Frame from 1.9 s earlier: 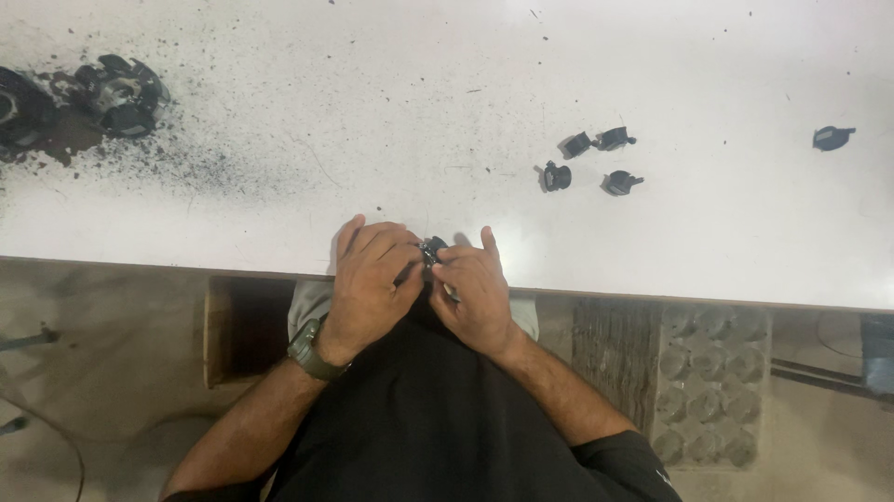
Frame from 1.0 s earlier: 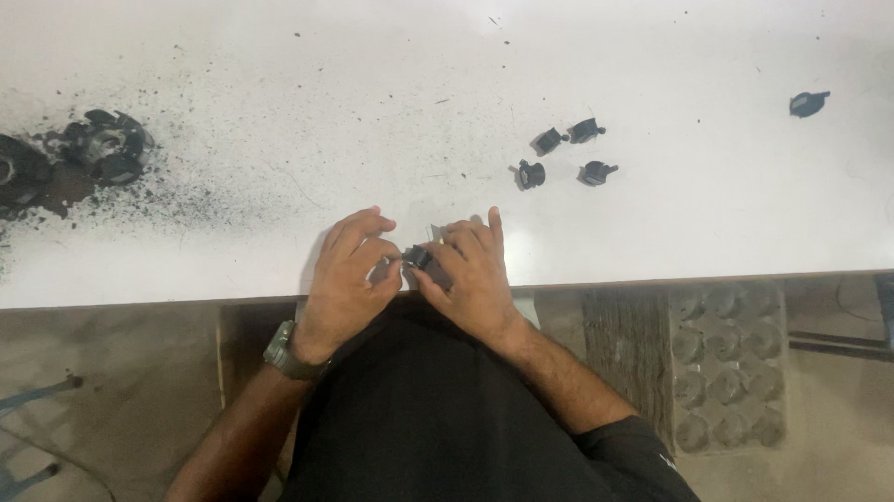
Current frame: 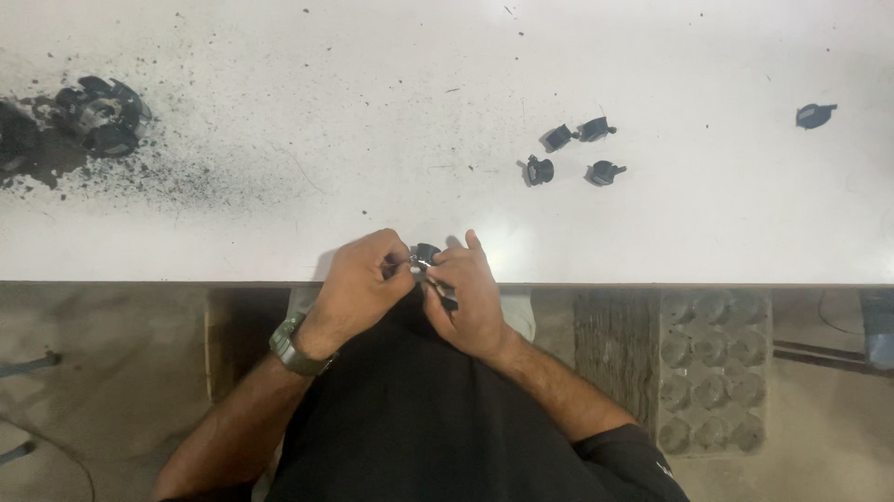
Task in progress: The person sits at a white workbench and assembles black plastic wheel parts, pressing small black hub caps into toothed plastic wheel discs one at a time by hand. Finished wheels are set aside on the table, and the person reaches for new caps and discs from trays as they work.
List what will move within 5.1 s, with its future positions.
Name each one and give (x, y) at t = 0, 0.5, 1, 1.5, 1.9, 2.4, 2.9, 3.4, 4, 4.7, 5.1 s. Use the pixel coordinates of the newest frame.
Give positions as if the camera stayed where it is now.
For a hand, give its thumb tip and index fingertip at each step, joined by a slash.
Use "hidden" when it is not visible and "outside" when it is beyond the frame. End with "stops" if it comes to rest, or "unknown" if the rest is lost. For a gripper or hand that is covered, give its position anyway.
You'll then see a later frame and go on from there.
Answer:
small craft blade with pale handle: (437, 286) (445, 284) (503, 205) (560, 127) (447, 257) (465, 249) (451, 266) (447, 268) (446, 264) (455, 259) (452, 257)
small black plastic cap: (425, 255) (436, 252) (495, 213) (560, 171) (617, 134) stops
small black plastic cap: (538, 170) (538, 170) (542, 167) (644, 113) stops
black toothed wheel disc: (102, 117) (102, 117) (102, 117) (278, 89) (358, 192) (421, 253) (414, 254) stops
left hand: (404, 264)/(398, 267) (416, 271)/(415, 266) (345, 281)/(345, 279) (285, 170)/(299, 74) (368, 225)/(368, 159) (429, 271)/(420, 226) (421, 258)/(416, 243) (421, 260)/(419, 248) (418, 254)/(414, 248) (413, 251)/(407, 222) (410, 254)/(410, 244)
right hand: (430, 286)/(432, 270) (433, 279)/(431, 266) (470, 215)/(479, 204) (559, 136)/(568, 120) (457, 267)/(452, 247) (458, 253)/(469, 244) (444, 267)/(451, 253) (439, 264)/(442, 253) (441, 266)/(444, 253) (447, 259)/(453, 250) (444, 254)/(450, 246)

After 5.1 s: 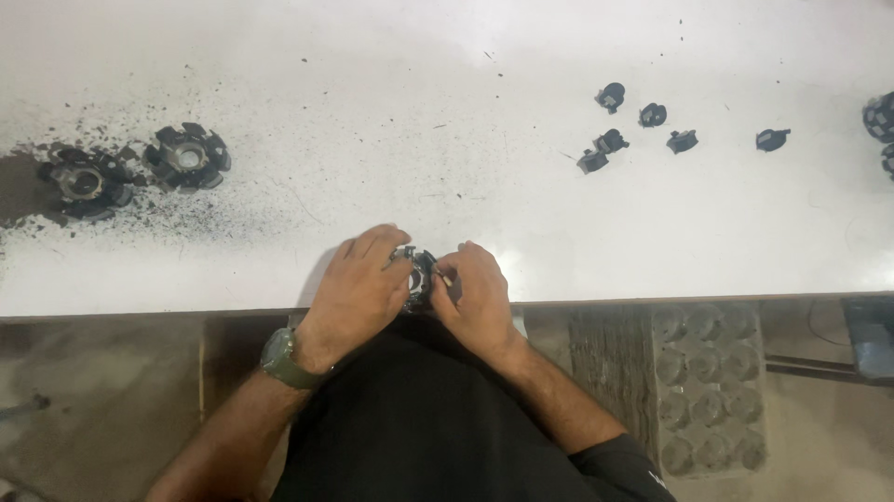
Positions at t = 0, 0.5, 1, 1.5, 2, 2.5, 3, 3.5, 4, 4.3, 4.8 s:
small craft blade with pale handle: (444, 279) (438, 292) (433, 295) (432, 288) (510, 256) (473, 266) (449, 280) (443, 278) (448, 275) (443, 278) (458, 269)
black toothed wheel disc: (408, 278) (416, 284) (414, 285) (411, 290) (517, 205) stops
black toothed wheel disc: (189, 156) (189, 156) (189, 156) (189, 156) (259, 187) (412, 263) (413, 268) stops
left hand: (405, 277)/(404, 268) (403, 270)/(402, 255) (393, 283)/(391, 276) (386, 283)/(380, 276) (280, 222)/(179, 152) (427, 303)/(404, 215) (417, 266)/(414, 252) (417, 272)/(414, 265) (417, 266)/(410, 264) (415, 267)/(408, 264) (413, 262)/(405, 243)
right hand: (437, 277)/(443, 268) (429, 291)/(434, 279) (424, 294)/(429, 284) (423, 289)/(427, 277) (501, 255)/(511, 244) (473, 274)/(480, 264) (441, 281)/(447, 267) (438, 278)/(440, 264) (440, 276)/(442, 263) (435, 278)/(438, 266) (450, 268)/(454, 262)

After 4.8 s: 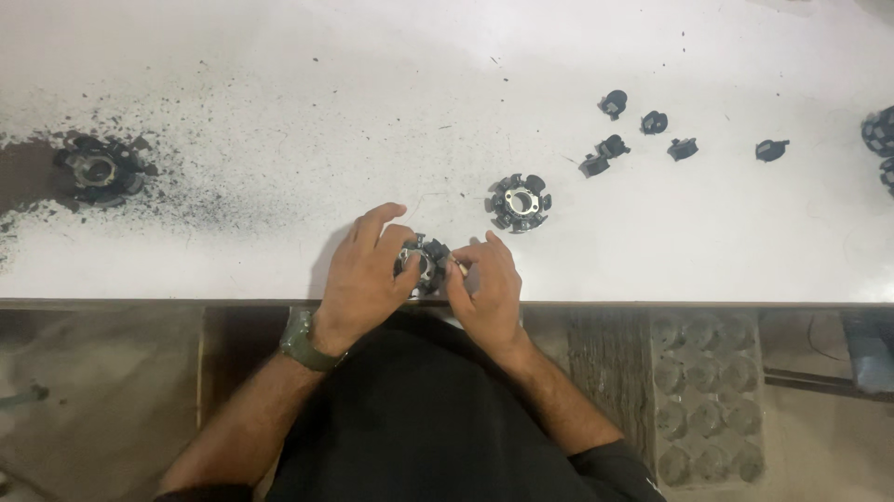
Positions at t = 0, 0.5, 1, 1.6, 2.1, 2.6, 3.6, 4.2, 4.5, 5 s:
small craft blade with pale handle: (460, 265) (454, 269) (449, 263) (443, 280) (442, 279) (443, 287) (539, 242) (420, 265) (409, 265) (407, 265)
black toothed wheel disc: (418, 266) (415, 267) (415, 267) (417, 271) (419, 271) (422, 275) (519, 239) stops
black toothed wheel disc: (98, 170) (98, 170) (98, 170) (98, 170) (98, 170) (98, 170) (308, 224) (378, 258) stops
left hand: (416, 256)/(408, 237) (416, 254)/(412, 238) (414, 262)/(419, 248) (407, 260)/(410, 246) (408, 264)/(407, 250) (406, 269)/(405, 256) (341, 251)/(306, 168) (384, 260)/(375, 243) (373, 258)/(370, 245) (383, 259)/(378, 252)
right hand: (451, 263)/(456, 257) (444, 264)/(449, 256) (441, 264)/(446, 252) (431, 278)/(435, 264) (430, 276)/(436, 265) (429, 278)/(433, 266) (529, 235)/(538, 228) (416, 267)/(419, 253) (401, 267)/(401, 252) (400, 266)/(399, 252)

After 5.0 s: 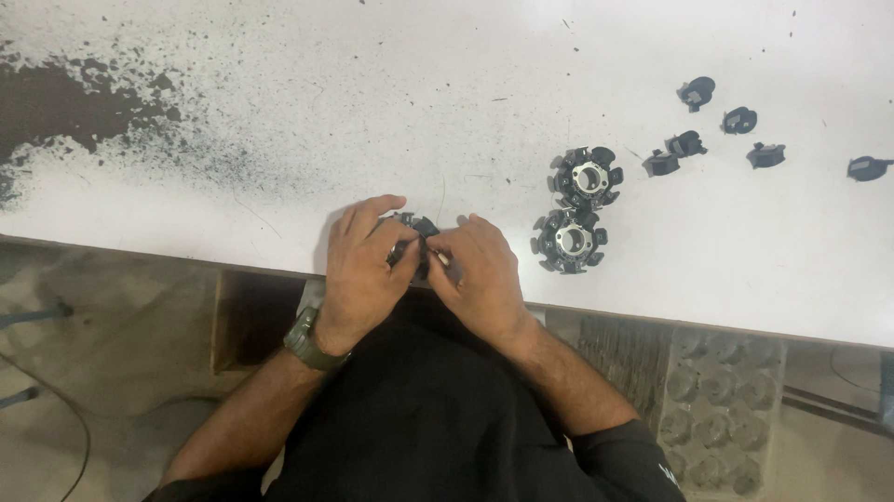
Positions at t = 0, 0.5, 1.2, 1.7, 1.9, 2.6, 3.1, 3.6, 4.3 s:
small craft blade with pale handle: (440, 257) (439, 259) (446, 250) (447, 248) (447, 247) (438, 260) (430, 258) (578, 252) (692, 267)
black toothed wheel disc: (408, 245) (407, 245) (405, 246) (407, 245) (408, 245) (413, 253) (410, 254) (440, 255) (616, 238)
left hand: (415, 246)/(410, 238) (408, 244)/(403, 244) (408, 238)/(400, 220) (400, 228)/(400, 216) (397, 235)/(400, 224) (396, 240)/(398, 226) (392, 247)/(392, 236) (469, 290)/(464, 216) (605, 274)/(638, 210)
right hand: (432, 256)/(434, 242) (430, 258)/(432, 246) (435, 245)/(441, 235) (437, 248)/(443, 236) (436, 246)/(442, 234) (429, 258)/(431, 245) (424, 257)/(422, 245) (572, 261)/(587, 258) (686, 278)/(706, 277)

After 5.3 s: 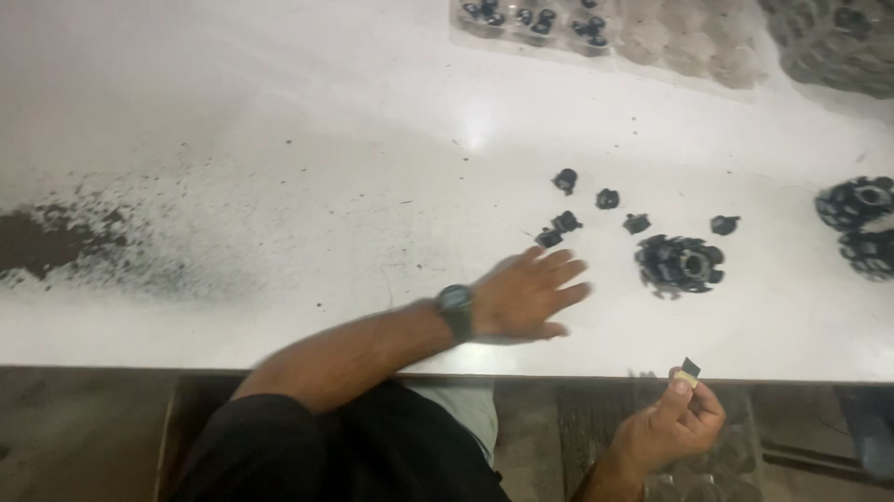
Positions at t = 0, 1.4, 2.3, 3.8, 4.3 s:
small craft blade with pale handle: (686, 374) (438, 315) (396, 327) (391, 348) (405, 342)
left hand: (563, 333)/(585, 284) (364, 363)/(402, 297) (353, 347)/(351, 325) (369, 335)/(361, 333) (357, 329)/(345, 316)
right hand: (685, 384)/(693, 385) (441, 328)/(451, 316) (394, 331)/(401, 321) (384, 344)/(386, 336) (395, 337)/(400, 331)

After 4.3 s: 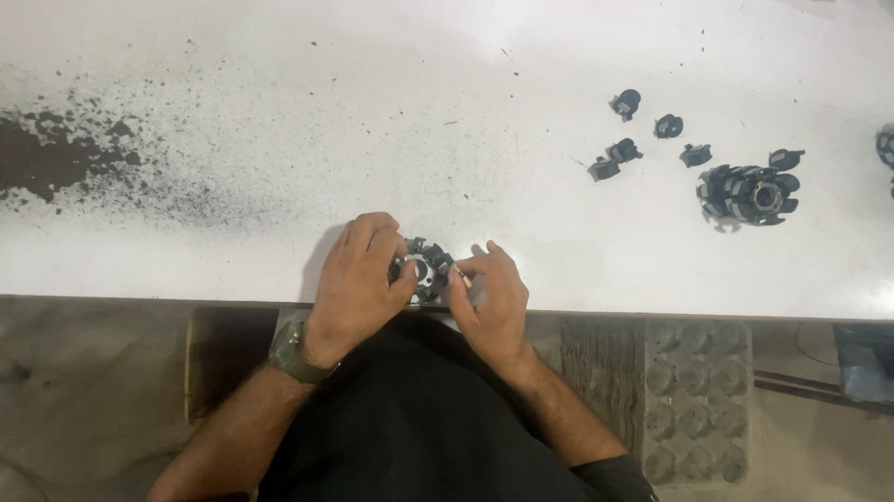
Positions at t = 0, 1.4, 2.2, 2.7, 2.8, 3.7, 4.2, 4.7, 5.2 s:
small craft blade with pale handle: (462, 278) (440, 286) (432, 285) (533, 241) (549, 234) (545, 247) (455, 284) (441, 286) (439, 283)
black toothed wheel disc: (420, 271) (417, 278) (413, 279) (514, 241) (546, 229) (572, 217) stops
black toothed wheel disc: hidden hidden hidden outside outside (395, 263) (432, 283) (420, 281) (418, 282)
left hand: (410, 263)/(399, 249) (406, 262)/(403, 250) (397, 276)/(393, 263) (296, 244)/(269, 215) (207, 191)/(136, 159) (405, 289)/(403, 200) (418, 275)/(414, 253) (412, 270)/(409, 259) (415, 269)/(408, 262)
right hand: (451, 272)/(458, 266) (430, 286)/(436, 275) (423, 285)/(427, 274) (526, 243)/(537, 234) (545, 242)/(557, 233) (548, 256)/(558, 252) (445, 282)/(452, 269) (426, 283)/(434, 271) (430, 282)/(435, 270)

